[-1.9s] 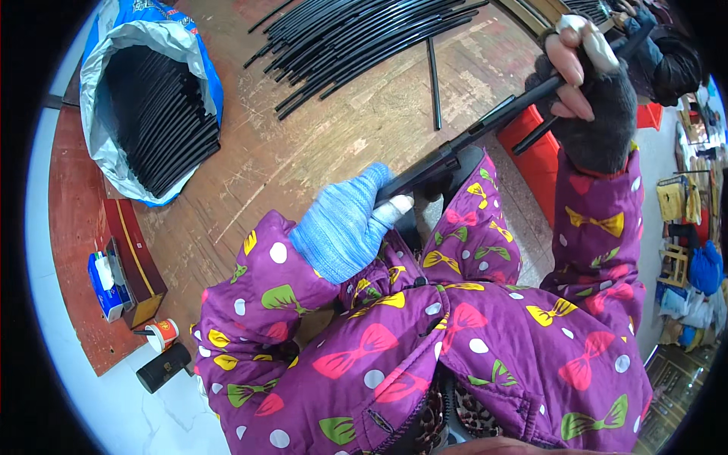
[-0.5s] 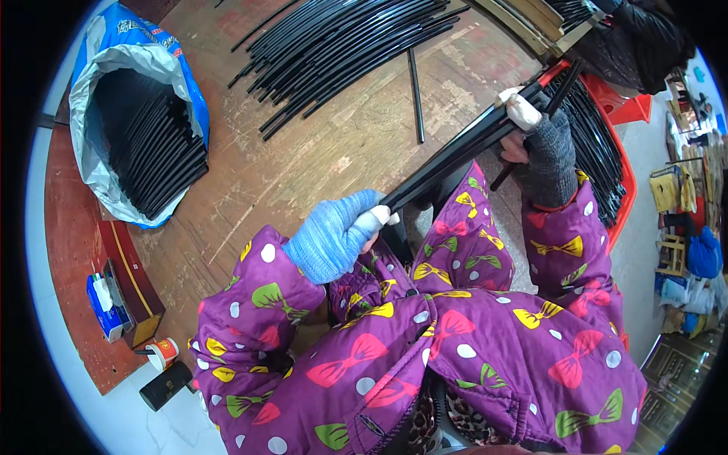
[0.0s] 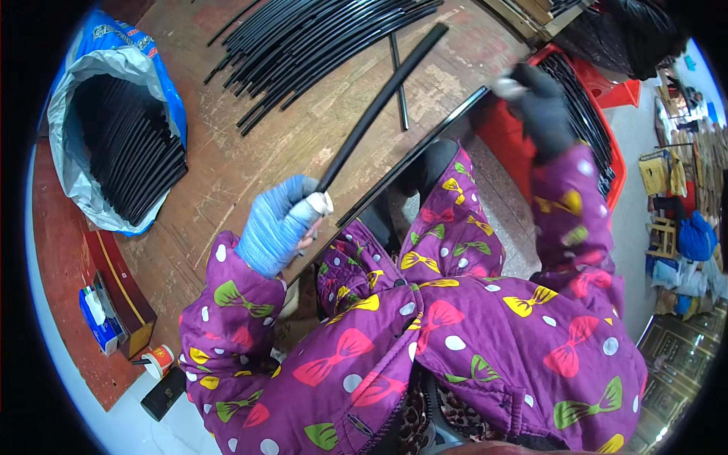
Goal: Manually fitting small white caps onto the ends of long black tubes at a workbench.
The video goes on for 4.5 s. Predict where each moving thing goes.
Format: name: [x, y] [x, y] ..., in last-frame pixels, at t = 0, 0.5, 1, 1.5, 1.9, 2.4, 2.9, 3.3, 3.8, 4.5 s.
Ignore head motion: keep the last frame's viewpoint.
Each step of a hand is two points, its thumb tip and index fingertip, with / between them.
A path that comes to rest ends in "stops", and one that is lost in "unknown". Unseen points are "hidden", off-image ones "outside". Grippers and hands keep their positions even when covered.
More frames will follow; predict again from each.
long black tube: [381, 100] [357, 73] [377, 67] [386, 87] [344, 52] [357, 76] [326, 101] stops
short black tube: [537, 96] [547, 86] [556, 77] [494, 86] [426, 97] [491, 73] hidden hidden hidden hidden
left hand: [325, 195]/[325, 203] [318, 165]/[320, 174] [331, 163]/[332, 165] [349, 145]/[344, 138] [326, 60]/[318, 45] [343, 79]/[345, 62] [300, 150]/[301, 134] [301, 221]/[295, 195] [286, 222]/[282, 203] [288, 218]/[286, 200]
right hand: [501, 82]/[506, 77] [498, 63]/[499, 52] [551, 63]/[535, 49] [485, 50]/[465, 64] [407, 101]/[420, 97] [467, 73]/[482, 66] [483, 73]/[475, 67] [458, 70]/[454, 58] [441, 66]/[443, 53] [457, 63]/[454, 54]

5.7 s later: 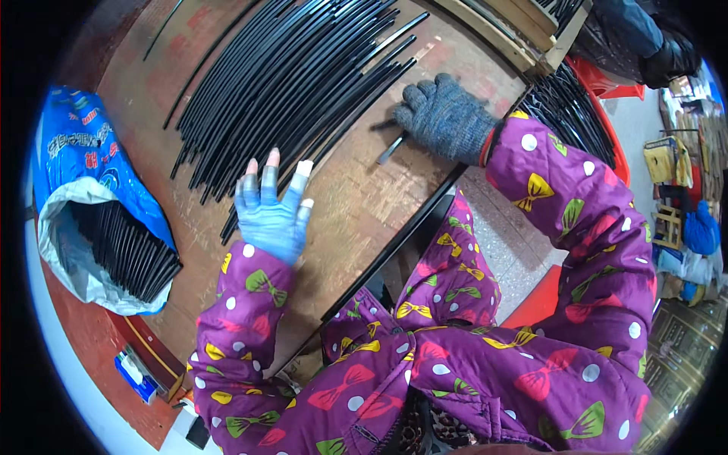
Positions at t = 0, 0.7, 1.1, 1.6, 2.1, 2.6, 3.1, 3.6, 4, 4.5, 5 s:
long black sleeved tube: hidden hidden hidden [360, 214] [360, 214] [358, 219] [352, 221] [408, 190] [462, 187] [510, 213] [313, 242]
left hand: [299, 202]/[304, 163] [292, 183]/[295, 154] [282, 175]/[281, 143] [286, 178]/[276, 147] unknown
right hand: [417, 120]/[413, 113] [476, 63]/[474, 46] [499, 165]/[502, 148] [410, 197]/[405, 195] [368, 224]/[369, 225] [374, 223]/[375, 224] [386, 224]/[386, 226] [424, 188]/[422, 185] [523, 157]/[517, 157] [622, 110]/[616, 113] [567, 50]/[564, 58]

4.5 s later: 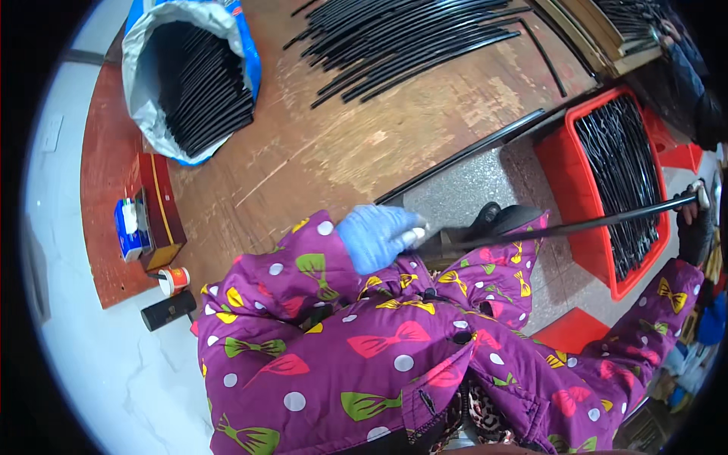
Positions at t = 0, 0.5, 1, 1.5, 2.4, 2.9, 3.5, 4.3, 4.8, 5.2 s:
long black sleeved tube: [569, 229] [388, 130] [320, 175] [301, 201] [375, 195] [318, 243] stops
bunch of short black tubes: hidden hidden hidden hidden hidden hidden [234, 125] [239, 148] [237, 161] [243, 148]
left hand: [416, 237]/[423, 225] [252, 193]/[265, 162] [246, 215]/[252, 208] [247, 239]/[253, 234] [264, 242]/[270, 237] [257, 228]/[255, 217] [234, 139]/[219, 115] [254, 164]/[224, 132] [250, 189]/[226, 157] [243, 176]/[233, 151]
right hand: [702, 188]/[696, 187] [676, 97]/[672, 103] [655, 63]/[652, 74] [616, 44]/[600, 48] [602, 94]/[593, 94] [498, 71]/[494, 55] [466, 89]/[466, 74] [469, 81]/[470, 66] [464, 84]/[465, 69] unknown

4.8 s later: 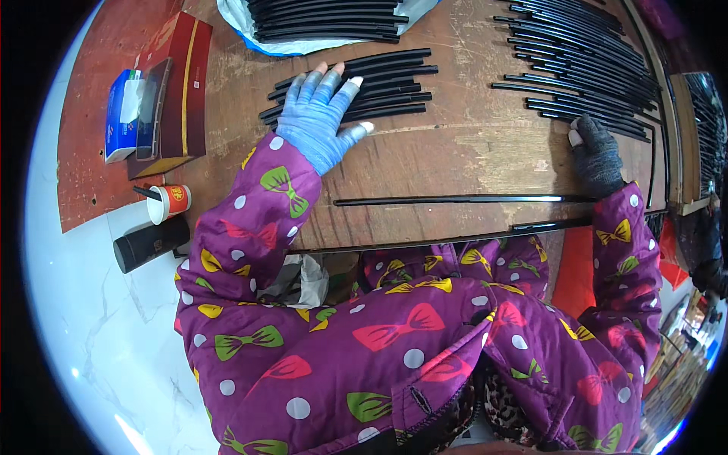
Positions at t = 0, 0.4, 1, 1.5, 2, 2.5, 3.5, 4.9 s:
bunch of short black tubes: [353, 89] [359, 80] [356, 60] [352, 78] [352, 78] [352, 78] [369, 120] [363, 93]
handful of short black tubes: hidden hidden hidden [318, 42] [343, 73] [364, 60] [352, 63] [330, 27]
left hand: [360, 125]/[356, 76] [351, 108]/[347, 76] [334, 78]/[347, 45] [323, 50]/[334, 23] [356, 83]/[359, 62] [376, 71]/[371, 51] [365, 76]/[372, 49] [337, 35]/[348, 8]

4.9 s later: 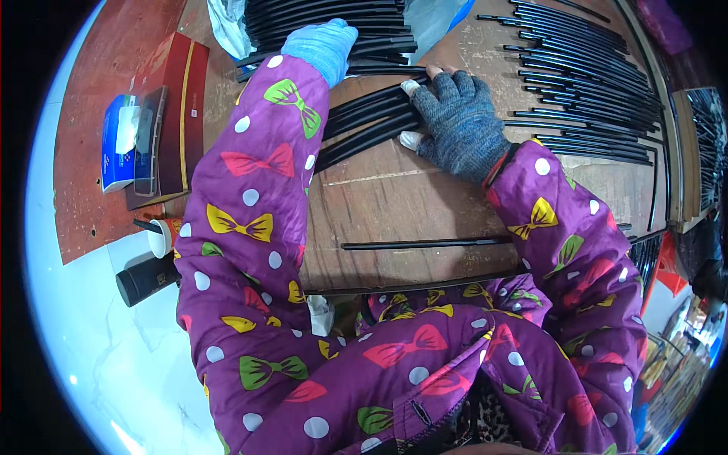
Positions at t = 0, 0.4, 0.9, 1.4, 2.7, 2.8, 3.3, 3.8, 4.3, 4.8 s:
bunch of short black tubes: [364, 123] [359, 121] [363, 121] [355, 124] [335, 144] [339, 144] [342, 143] [291, 162] [288, 161] [279, 165]
blue and white plastic bag of tubes: [339, 23] [339, 23] [339, 23] [339, 23] [339, 23] [339, 23] [339, 23] outside outside outside
left hand: [337, 63]/[349, 33] [335, 51]/[333, 26] [340, 60]/[347, 36] [335, 62]/[344, 34] [311, 165]/[310, 155] [338, 190]/[346, 176] [370, 178]/[351, 119] [375, 173]/[359, 121] [344, 161]/[355, 122] [357, 179]/[350, 124]
right hand: [407, 132]/[414, 81] [408, 133]/[412, 87] [414, 135]/[413, 86] [407, 132]/[405, 84] [405, 149]/[372, 111] [412, 149]/[376, 110] [385, 90]/[375, 71] [217, 73]/[251, 47] [227, 86]/[227, 80] [207, 86]/[232, 65]

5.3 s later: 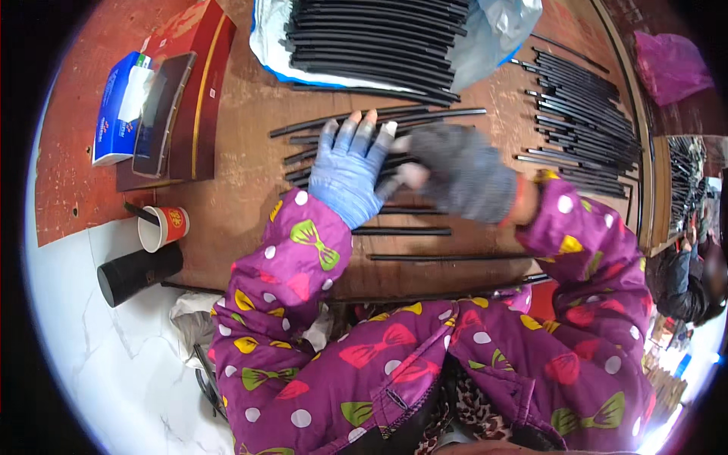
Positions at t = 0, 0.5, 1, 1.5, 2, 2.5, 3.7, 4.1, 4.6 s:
bunch of short black tubes: [370, 148] [375, 153] [368, 129] [372, 133] [361, 133] stops
short black tube: hidden hidden hidden [370, 188] [351, 180] [387, 197] [401, 232] [429, 232] [430, 233]
long black tube: hidden hidden hidden [576, 185] [581, 184] [562, 208] [538, 220] [517, 216] [483, 224]
left hand: [390, 178]/[386, 127] [392, 192]/[382, 128] [371, 183]/[360, 114] [363, 196]/[363, 156] [349, 190]/[350, 171] [377, 204]/[380, 185] [395, 239]/[395, 224] [413, 240]/[421, 229] [425, 237]/[432, 227]
right hand: [412, 170]/[407, 146] [517, 210]/[517, 196] [539, 226]/[539, 213] [573, 194]/[575, 185] [580, 190]/[580, 172] [556, 213]/[554, 196] [586, 202]/[596, 187] [551, 203]/[546, 195] [509, 219]/[508, 202]

